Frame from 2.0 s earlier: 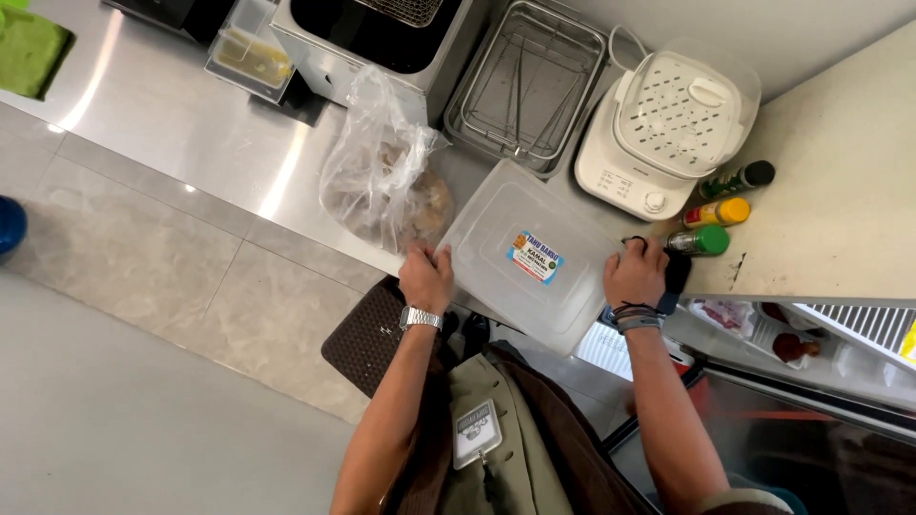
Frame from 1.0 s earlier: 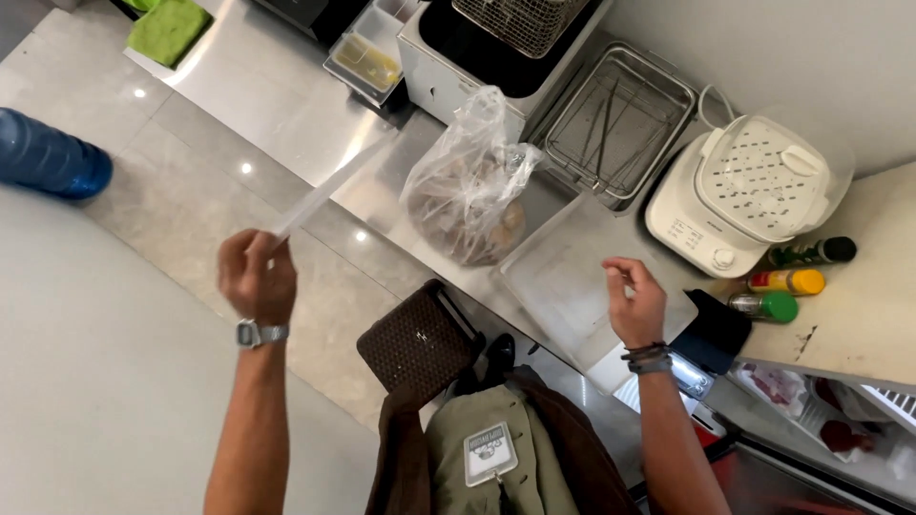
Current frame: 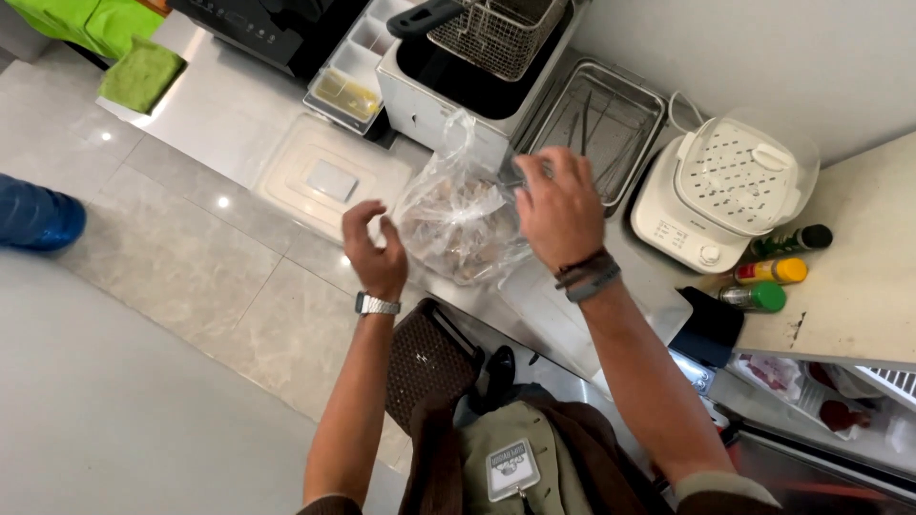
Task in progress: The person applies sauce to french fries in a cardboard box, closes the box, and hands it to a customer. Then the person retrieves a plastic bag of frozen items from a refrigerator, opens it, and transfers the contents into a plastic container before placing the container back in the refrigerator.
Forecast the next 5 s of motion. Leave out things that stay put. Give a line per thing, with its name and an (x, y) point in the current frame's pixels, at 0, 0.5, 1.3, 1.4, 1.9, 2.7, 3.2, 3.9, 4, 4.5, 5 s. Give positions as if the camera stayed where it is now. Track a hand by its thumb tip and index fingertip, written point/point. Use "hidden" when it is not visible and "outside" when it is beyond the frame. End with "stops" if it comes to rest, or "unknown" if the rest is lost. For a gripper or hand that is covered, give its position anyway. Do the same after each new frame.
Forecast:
left hand: (386, 219)/(391, 209) (420, 233)/(420, 231) (457, 226)/(464, 214) (457, 226)/(462, 217) (458, 230)/(474, 217) (453, 219)/(455, 208) (453, 221)/(455, 214) (462, 219)/(462, 211) (458, 216)/(459, 210) (465, 223)/(462, 216) (461, 215)/(466, 210)
right hand: (520, 190)/(519, 171) (487, 211)/(490, 211) (478, 234)/(479, 235) (477, 234)/(478, 227) (483, 230)/(485, 221) (462, 222)/(464, 211) (463, 220)/(464, 210) (460, 212)/(463, 212) (462, 216)/(465, 212) (460, 218)/(456, 200) (450, 206)/(457, 190)

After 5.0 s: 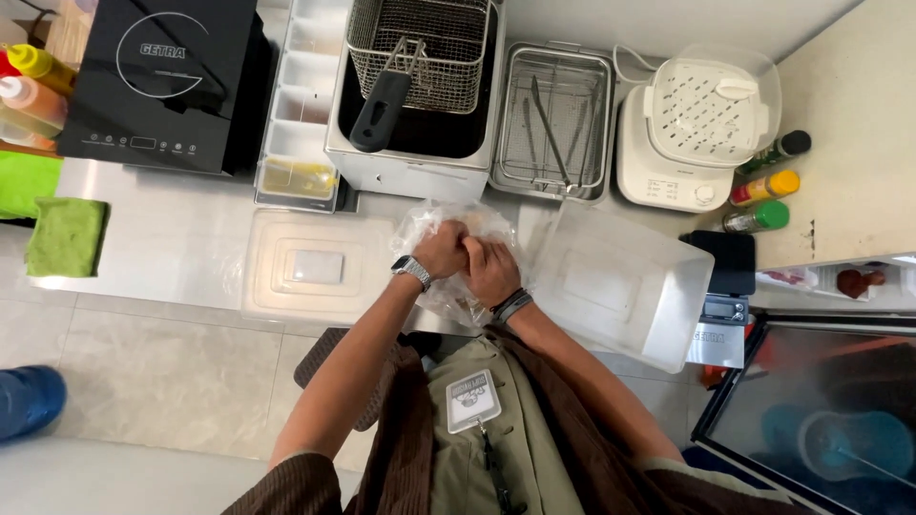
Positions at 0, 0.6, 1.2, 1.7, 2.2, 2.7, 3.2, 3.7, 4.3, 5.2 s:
right hand: (462, 254)/(464, 237) (470, 257)/(473, 246) (479, 253)/(486, 255) (475, 251)/(472, 239) (477, 257)/(477, 244) (481, 255)/(489, 244) (479, 253)/(486, 239) (483, 247)/(480, 243) (482, 253)/(485, 251) (472, 264)/(469, 245)

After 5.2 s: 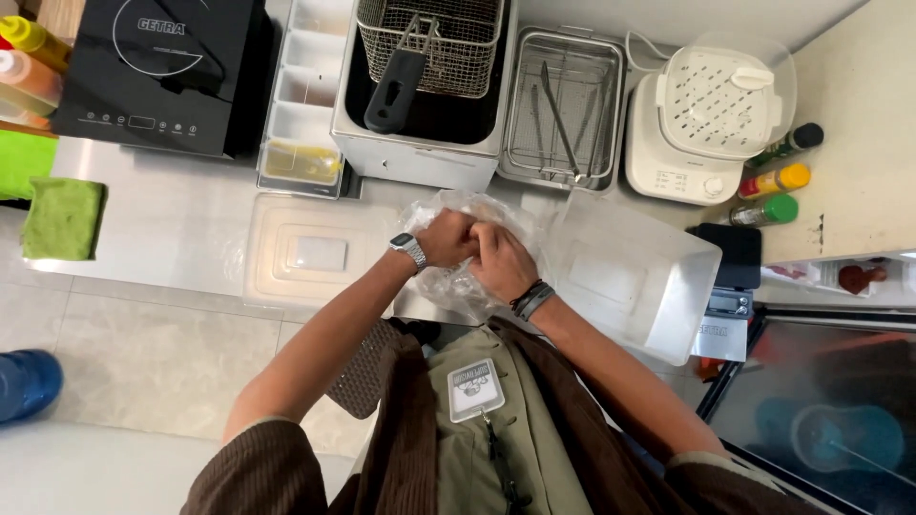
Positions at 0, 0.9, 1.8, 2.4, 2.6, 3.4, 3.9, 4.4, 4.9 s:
left hand: (481, 247)/(473, 241) (478, 254)/(478, 244) (478, 250)/(477, 244) (481, 253)/(478, 239) (474, 254)/(472, 238) (481, 248)/(470, 242) (486, 227)/(467, 232) (472, 241)/(464, 238) (458, 259)/(456, 241)
right hand: (477, 254)/(475, 234) (476, 260)/(477, 241) (489, 256)/(493, 262) (478, 256)/(481, 236) (480, 250)/(478, 231) (493, 252)/(488, 242) (498, 255)/(499, 255) (496, 253)/(490, 235) (504, 237)/(516, 242)

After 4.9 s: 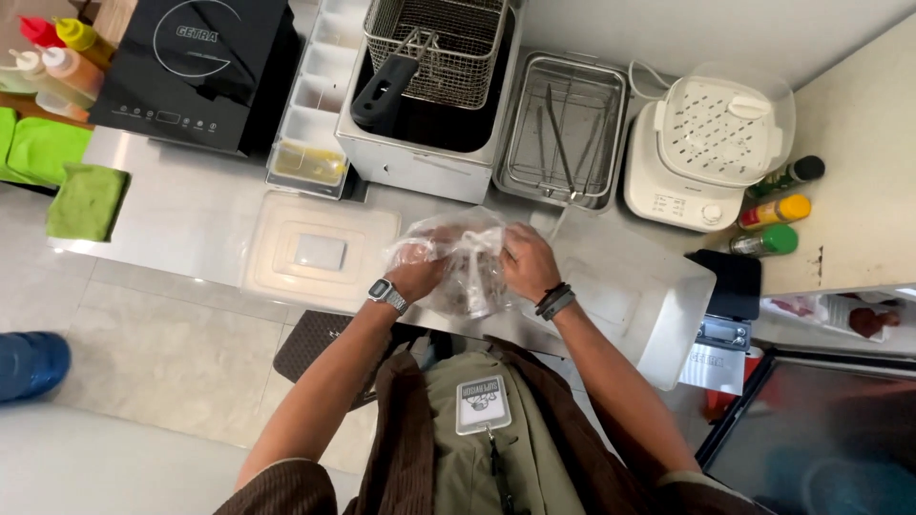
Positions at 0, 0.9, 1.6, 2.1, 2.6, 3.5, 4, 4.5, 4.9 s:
clear knotted outer plastic bag: (461, 263) (458, 259) (453, 262) (452, 271) (463, 258) (420, 266) (435, 247) (453, 226) (411, 219)
clear inner plastic food bag: hidden hidden (440, 265) (440, 265) (484, 260) (416, 253) (453, 269) (630, 323) (656, 305)
pile of brown frozen food pieces: hidden hidden (393, 230) (393, 230) (393, 230) (329, 245) (276, 268) (534, 327) (648, 277)
left hand: (450, 265)/(451, 249) (430, 247)/(424, 249) (415, 285)/(417, 287) (377, 272)/(390, 269) (452, 254)/(447, 259) (399, 268)/(408, 267) (399, 267)/(399, 272) (350, 242)/(339, 246) (488, 294)/(511, 300)
right hand: (493, 243)/(506, 250) (493, 239)/(489, 251) (488, 254)/(506, 246) (533, 280)/(531, 268) (447, 275)/(446, 257) (519, 197)/(480, 226) (636, 210)/(642, 223) (912, 331)/(882, 352) (868, 287)/(808, 292)

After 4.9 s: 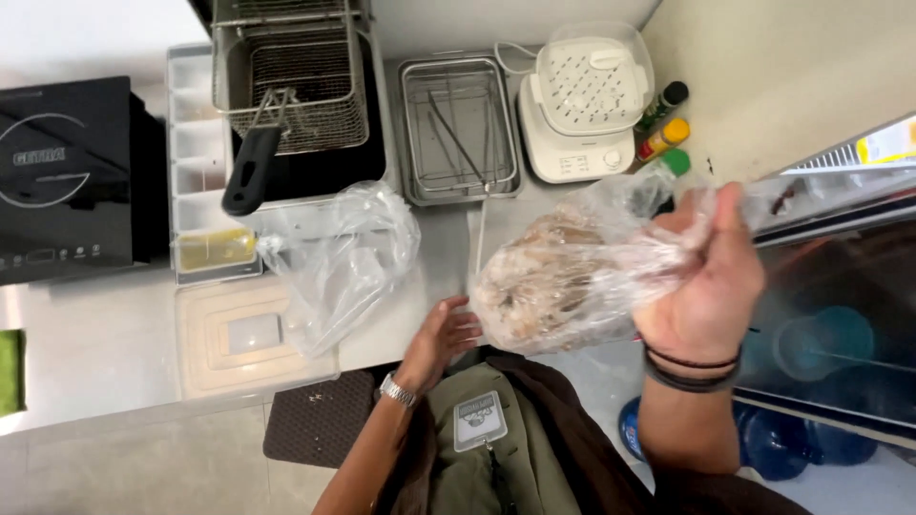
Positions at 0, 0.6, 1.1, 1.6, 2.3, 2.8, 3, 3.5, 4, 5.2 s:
clear inner plastic food bag: (580, 275) (546, 266) (521, 253) (527, 252) (551, 257) (570, 252) (555, 245) (595, 235) (601, 231) (585, 200)
pile of brown frozen food pieces: (537, 283) (507, 272) (501, 254) (526, 256) (542, 263) (549, 261) stops
left hand: (442, 305)/(466, 300) (410, 275)/(431, 292) (407, 220)/(424, 246) (461, 202)/(473, 232) (537, 206)/(540, 237) (636, 219)/(618, 229) (549, 250)/(545, 183) (544, 220)/(544, 227) (568, 197)/(571, 193) (546, 221)/(540, 202)
right hand: (740, 198)/(695, 221) (709, 184)/(675, 207) (633, 218)/(610, 219) (592, 240)/(579, 247) (585, 254)/(582, 268) (583, 248)/(585, 231) (592, 250)/(583, 242) (649, 227)/(643, 208) (636, 232)/(622, 219) (662, 194)/(644, 204)

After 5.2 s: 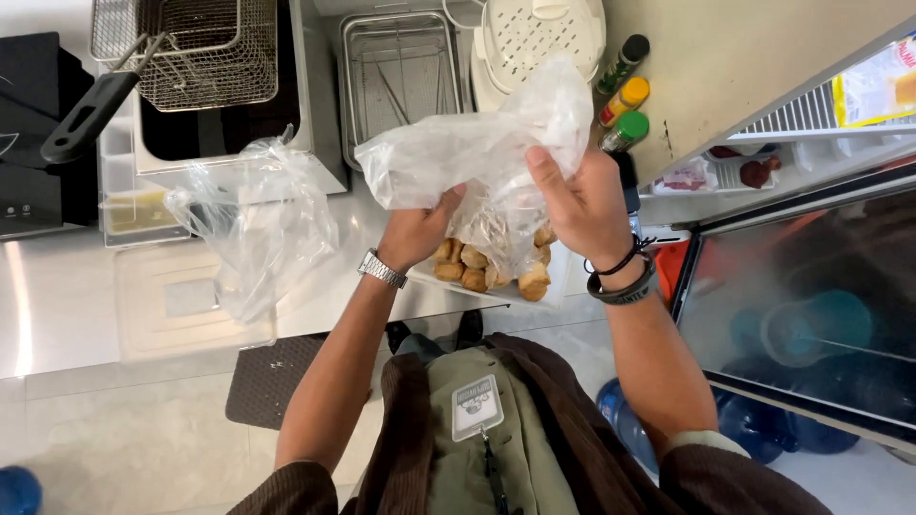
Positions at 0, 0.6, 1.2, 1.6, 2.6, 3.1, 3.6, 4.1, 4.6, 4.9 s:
clear knotted outer plastic bag: (261, 226) (261, 226) (261, 226) (261, 226) (261, 226) (261, 226) (261, 226) (269, 204) (253, 291) (233, 327)
clear inner plastic food bag: (487, 164) (506, 171) (533, 159) (546, 167) (428, 291) (329, 294) (383, 285) (466, 242) (249, 224) (329, 234)
left hand: (458, 188)/(458, 168) (473, 211)/(465, 191) (475, 227)/(487, 183) (454, 255)/(451, 247) (398, 219)/(419, 200) (316, 302)/(312, 243) (325, 323)/(342, 305) (230, 203)/(195, 188) (206, 272)/(214, 267) (222, 274)/(213, 267)
right hand: (543, 156)/(532, 168) (501, 225)/(495, 195) (523, 190)/(539, 171) (556, 182)/(557, 176) (465, 290)/(428, 270) (325, 332)/(326, 324) (361, 330)/(361, 298) (405, 246)/(419, 225) (252, 233)/(270, 196) (350, 251)/(360, 224)

